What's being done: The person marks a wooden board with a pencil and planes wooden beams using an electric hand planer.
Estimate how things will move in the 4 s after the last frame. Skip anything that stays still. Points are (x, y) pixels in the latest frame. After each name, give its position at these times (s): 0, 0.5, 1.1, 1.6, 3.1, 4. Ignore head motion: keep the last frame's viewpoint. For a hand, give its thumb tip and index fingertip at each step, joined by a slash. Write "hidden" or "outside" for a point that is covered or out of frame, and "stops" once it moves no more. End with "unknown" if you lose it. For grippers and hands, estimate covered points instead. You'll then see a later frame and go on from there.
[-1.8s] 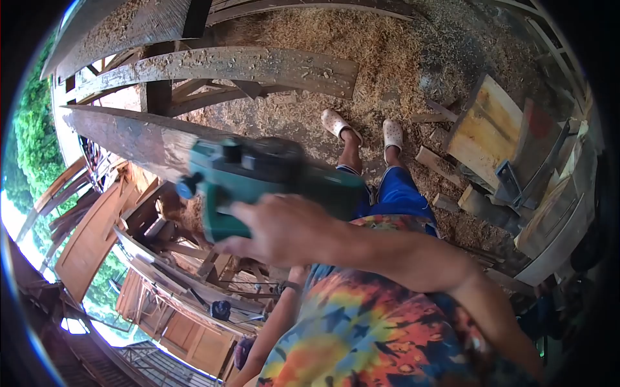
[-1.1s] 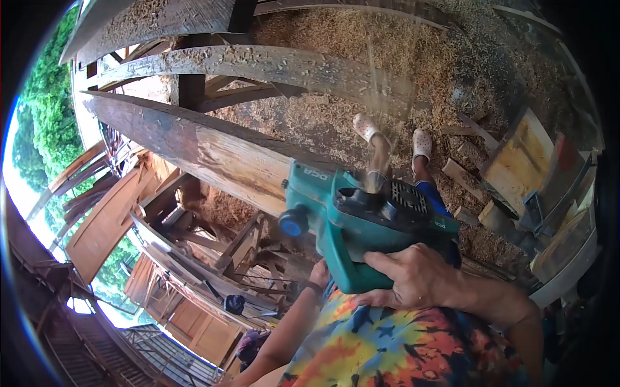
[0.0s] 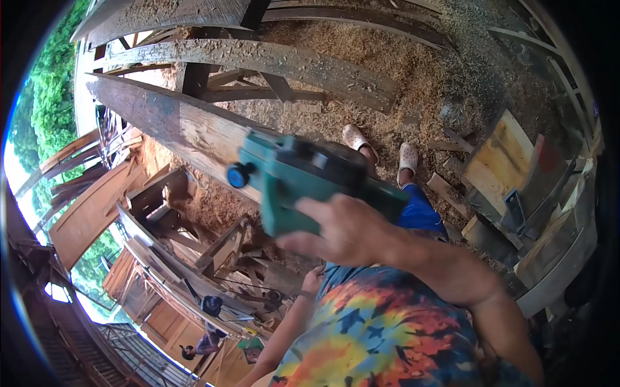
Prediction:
green electric hand planer: (315, 184) (354, 199) (237, 146) (384, 211) (132, 123) (336, 241)
black power cord: hidden hidden hidden hidden (238, 207) (311, 240)
left hand: (324, 270)/(326, 267) (317, 267)/(323, 262) (300, 261)/(306, 256) (326, 273)/(331, 268) (249, 227)/(253, 223) (287, 224)/(273, 210)
right hand: (285, 241)/(306, 218) (359, 280)/(365, 241) (176, 181)/(201, 177) (379, 285)/(377, 250) (109, 122)/(127, 122) (368, 279)/(376, 253)

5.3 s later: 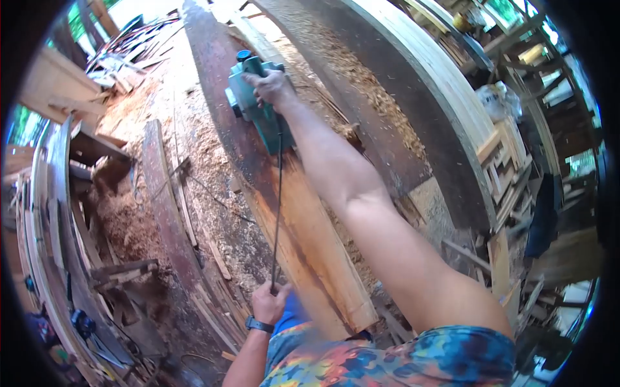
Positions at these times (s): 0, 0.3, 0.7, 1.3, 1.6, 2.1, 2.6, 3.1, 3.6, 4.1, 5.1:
green electric hand planer: (258, 102) (294, 150) (381, 279) (451, 337) (451, 330) (433, 228) (398, 151) (396, 152) (407, 196) stops
black power cord: (278, 218) (269, 261) (300, 314) (357, 361) (362, 358) (363, 301) (355, 261) (347, 268) (330, 262) (315, 253) (357, 272)
left hand: (286, 282)/(281, 290) (230, 265)/(238, 269) (267, 279)/(260, 269) (336, 346)/(317, 335) (333, 337)/(307, 323) (335, 331)/(300, 315) (341, 335)/(303, 320) (340, 335)/(303, 319) (337, 336)/(302, 320) (326, 337)/(298, 317) (341, 335)/(305, 318)
right hand: (243, 74)/(250, 81) (296, 171)/(304, 139) (396, 322)/(402, 290) (456, 350)/(463, 338) (455, 346)/(459, 332) (456, 249)/(453, 228) (415, 147)/(412, 140) (418, 145)/(417, 139) (427, 268)/(426, 260) (424, 287)/(421, 282) (444, 197)/(456, 175)

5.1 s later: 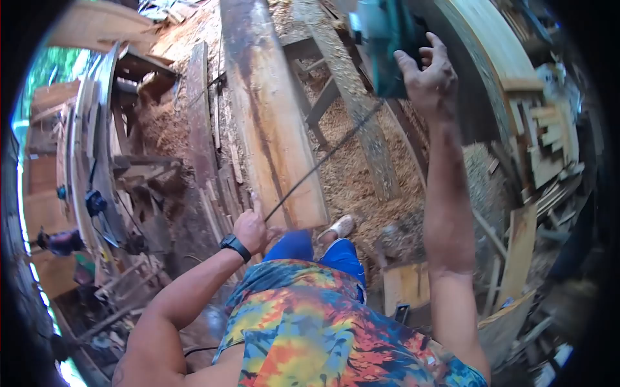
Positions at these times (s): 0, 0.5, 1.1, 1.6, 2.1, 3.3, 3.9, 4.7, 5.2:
green electric hand planer: (386, 41) (375, 37) (277, 236) (258, 301) (242, 264) (205, 62) (234, 209) (213, 25) (208, 87)
black power cord: (322, 161) (325, 163) (273, 261) (279, 295) (275, 287) (217, 153) (240, 224) (226, 121) (204, 174)
left hand: (283, 229)/(250, 193) (276, 225)/(261, 196) (247, 254)/(246, 254) (250, 276)/(247, 277) (244, 264)/(243, 268) (190, 175)/(191, 178) (217, 203)/(218, 199) (204, 155)/(205, 154) (199, 177)/(199, 177)
right hand: (404, 53)/(429, 39) (390, 3)/(390, 13) (300, 214)/(314, 203) (266, 312)/(278, 305) (250, 276)/(263, 272) (210, 21)/(218, 41) (228, 240)/(255, 239) outside/(216, 4) (219, 59)/(231, 82)

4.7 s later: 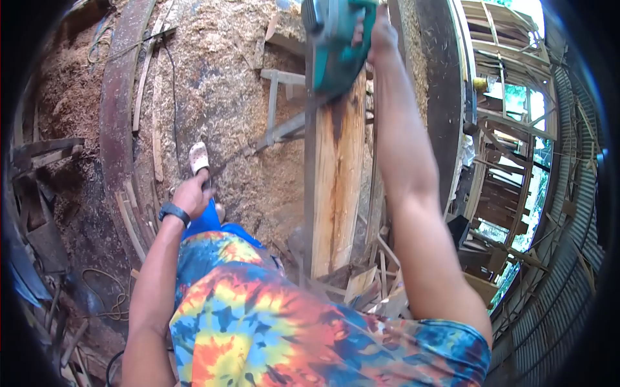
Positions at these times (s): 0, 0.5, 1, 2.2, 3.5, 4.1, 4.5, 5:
green electric hand planer: (339, 41) (346, 163) (323, 282) hidden (321, 264) (333, 97) (335, 32) (329, 208)
black power cord: (252, 150) (204, 213) (254, 271) hidden (257, 276) (260, 197) (265, 132) (232, 237)
left hand: (212, 189)/(205, 185) (200, 218)/(191, 214) (230, 260)/(224, 255) unknown
right hand: (379, 6)/(360, 17) (388, 160)/(362, 168) (345, 316)/(329, 303) unknown

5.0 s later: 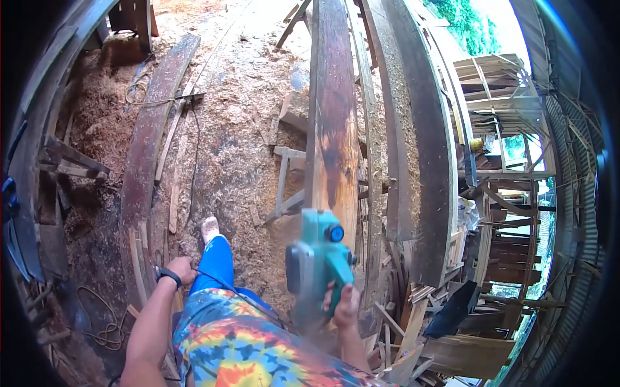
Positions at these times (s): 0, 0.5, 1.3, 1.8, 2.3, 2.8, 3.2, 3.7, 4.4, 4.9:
green electric hand planer: (321, 263) (327, 171) (327, 17) outside (329, 15) (330, 122) (328, 88) (325, 14) outside (329, 8)
black power cord: (232, 288) (250, 239) (282, 77) (292, 20) (258, 68) (243, 78) (251, 79) (275, 61) (284, 0) (271, 46)
left hand: (195, 272)/(190, 269) (196, 212)/(193, 210) (225, 83)/(219, 86) (257, 38)/(253, 44) (191, 76)/(184, 79) (221, 69)/(218, 70) (227, 70)/(223, 71) (226, 51)/(220, 53) (252, 13)/(245, 16) (207, 46)/(198, 50)
right hand: (353, 283)/(330, 283) (367, 184)/(342, 197) (352, 4)/(340, 17) outside (353, 1)/(339, 10) (371, 123)/(344, 138) (367, 84)/(344, 100) (352, 5)/(340, 16) outside outside/(339, 2)

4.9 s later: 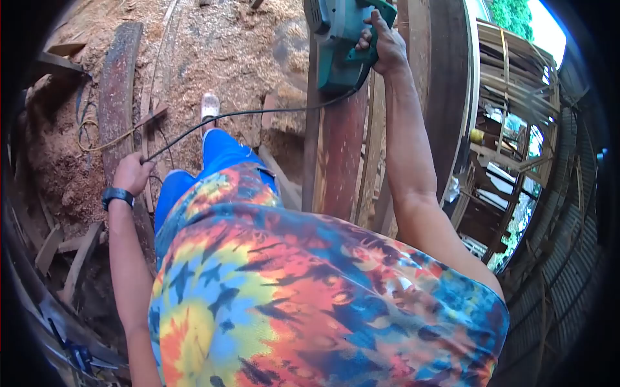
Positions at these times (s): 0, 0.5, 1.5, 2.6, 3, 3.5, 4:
green electric hand planer: (346, 41) (319, 270) (322, 254) (316, 286) (314, 295) (308, 326) (311, 313)
black power cord: (242, 112) (229, 250) (252, 259) (230, 289) (225, 297) (254, 320) (261, 314)
left hand: (151, 162)/(143, 166) (197, 250)/(188, 244) (209, 254)/(201, 248) unknown
right hand: (376, 14)/(367, 24) (324, 289)/(327, 285) (328, 270)/(333, 267) unknown

